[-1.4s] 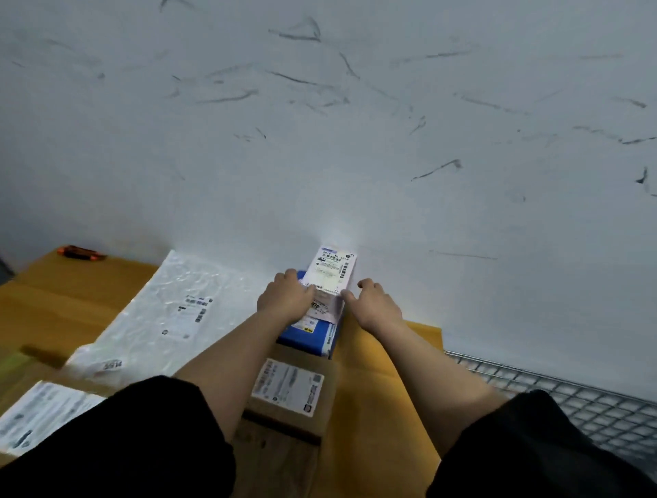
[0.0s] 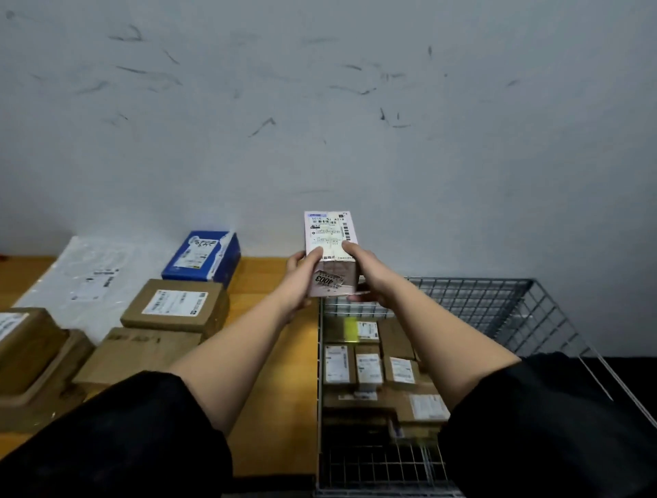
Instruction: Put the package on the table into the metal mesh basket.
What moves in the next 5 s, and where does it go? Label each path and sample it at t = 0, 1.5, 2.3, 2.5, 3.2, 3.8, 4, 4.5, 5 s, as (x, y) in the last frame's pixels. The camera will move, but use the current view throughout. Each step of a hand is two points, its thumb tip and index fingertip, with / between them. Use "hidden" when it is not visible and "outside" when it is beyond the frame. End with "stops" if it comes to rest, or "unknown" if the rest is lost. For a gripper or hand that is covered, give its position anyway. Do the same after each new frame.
small pale pink box: (331, 249) (489, 316) (482, 349) (482, 343) (467, 330) (455, 332) stops
left hand: (319, 246)/(312, 252) (471, 309)/(472, 324) (473, 346)/(458, 354) (478, 346)/(463, 352) (462, 343)/(455, 342) (451, 354)/(442, 340) (450, 364)/(438, 347) (450, 342)/(440, 330) (452, 301)/(440, 288)
right hand: (343, 243)/(338, 254) (498, 291)/(488, 309) (484, 334)/(495, 345) (484, 330)/(497, 345) (469, 336)/(468, 338) (455, 339)/(457, 339) (454, 339)/(454, 341) (463, 333)/(473, 336) (480, 302)/(483, 292)

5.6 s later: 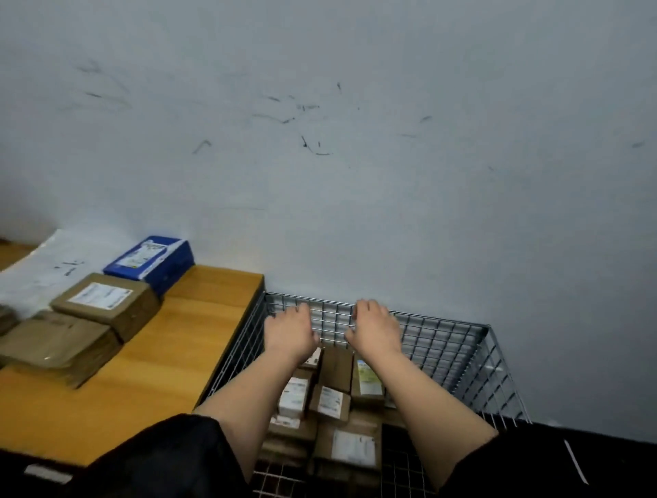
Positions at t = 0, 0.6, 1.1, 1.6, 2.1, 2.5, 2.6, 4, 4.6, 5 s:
blue and white box: (151, 263) (151, 263) (151, 263) (151, 263) (151, 263) (151, 263) (166, 270) (229, 253) (295, 292) (320, 329)
left hand: (315, 326)/(303, 310) (174, 328)/(164, 317) (77, 317)/(73, 306) (81, 292)/(71, 279) (96, 252)/(87, 241) (120, 252)/(110, 247) (124, 254)/(114, 249) (158, 238)/(165, 241) (233, 278)/(234, 278) (250, 300)/(258, 299)
right hand: (349, 325)/(356, 307) (225, 320)/(238, 301) (134, 317)/(152, 302) (152, 278)/(167, 264) (145, 254)/(161, 246) (145, 255)/(169, 255) (145, 258)/(167, 261) (211, 239)/(228, 253) (283, 284)/(305, 299) (340, 310)/(346, 326)

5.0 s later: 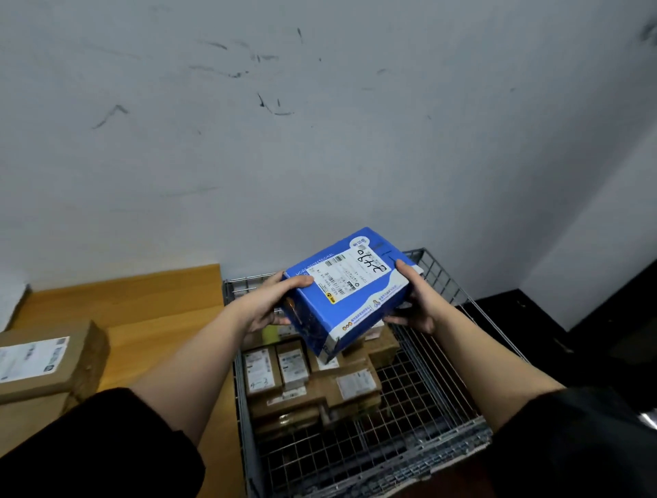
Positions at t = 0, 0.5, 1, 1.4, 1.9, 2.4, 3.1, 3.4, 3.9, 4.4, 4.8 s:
blue and white box: (349, 291) (422, 287) (454, 303) (439, 311) (418, 333) (413, 355) (396, 368) stops
left hand: (314, 283)/(306, 281) (396, 285)/(393, 305) (438, 301)/(430, 312) (422, 309)/(409, 316) (398, 334)/(387, 335) (402, 358)/(384, 359) (393, 374)/(374, 378) (398, 377)/(376, 379) (400, 384)/(382, 377) (403, 387)/(385, 377) (405, 380)/(389, 376)
right hand: (392, 265)/(387, 278) (463, 273)/(458, 284) (489, 294)/(480, 304) (471, 310)/(467, 310) (437, 328)/(443, 330) (427, 353)/(435, 356) (408, 366)/(414, 367) (407, 372)/(412, 372) (399, 374)/(411, 370) (397, 372)/(411, 370) (404, 368)/(419, 362)

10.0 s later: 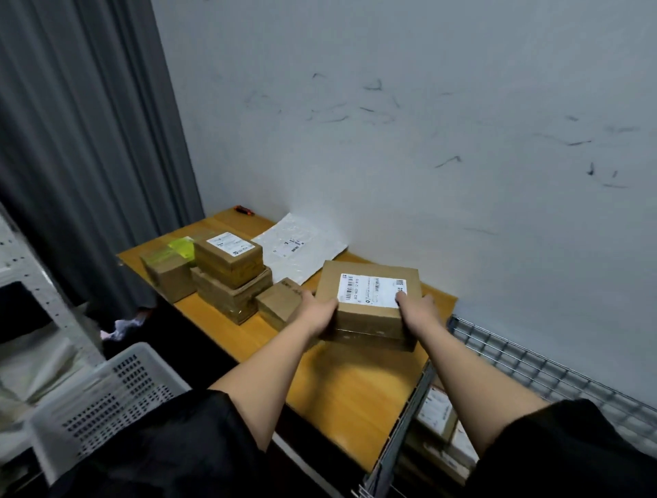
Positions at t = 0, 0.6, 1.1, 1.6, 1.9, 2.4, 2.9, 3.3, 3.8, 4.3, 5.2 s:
flat brown cardboard box with white label: (369, 301) (512, 367) outside outside outside outside outside outside outside outside outside
left hand: (335, 296)/(314, 291) (466, 341)/(444, 343) (656, 440)/(611, 427) outside outside outside outside outside outside outside outside/(637, 427)
right hand: (399, 293)/(419, 300) (562, 378)/(594, 393) outside outside outside outside outside outside outside outside outside

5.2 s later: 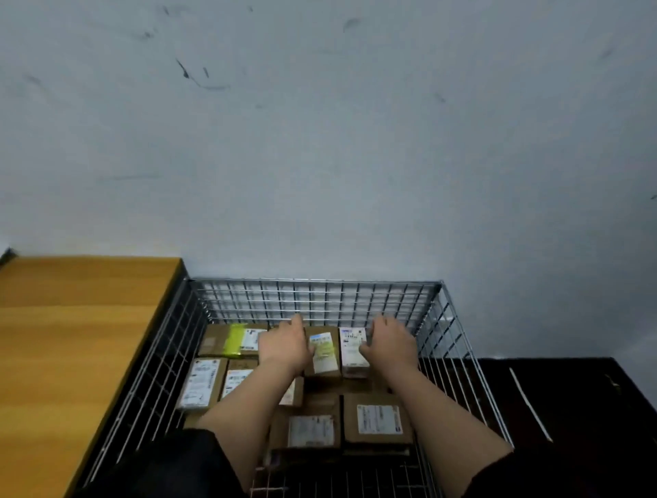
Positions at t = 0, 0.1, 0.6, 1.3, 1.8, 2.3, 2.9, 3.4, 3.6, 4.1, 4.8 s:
left hand: (310, 336)/(297, 321) (304, 323)/(289, 309) (239, 321)/(215, 304) outside outside outside outside outside outside outside outside
right hand: (361, 338)/(371, 321) (361, 322)/(372, 306) (314, 309)/(328, 280) outside/(20, 364) outside outside outside outside outside outside outside

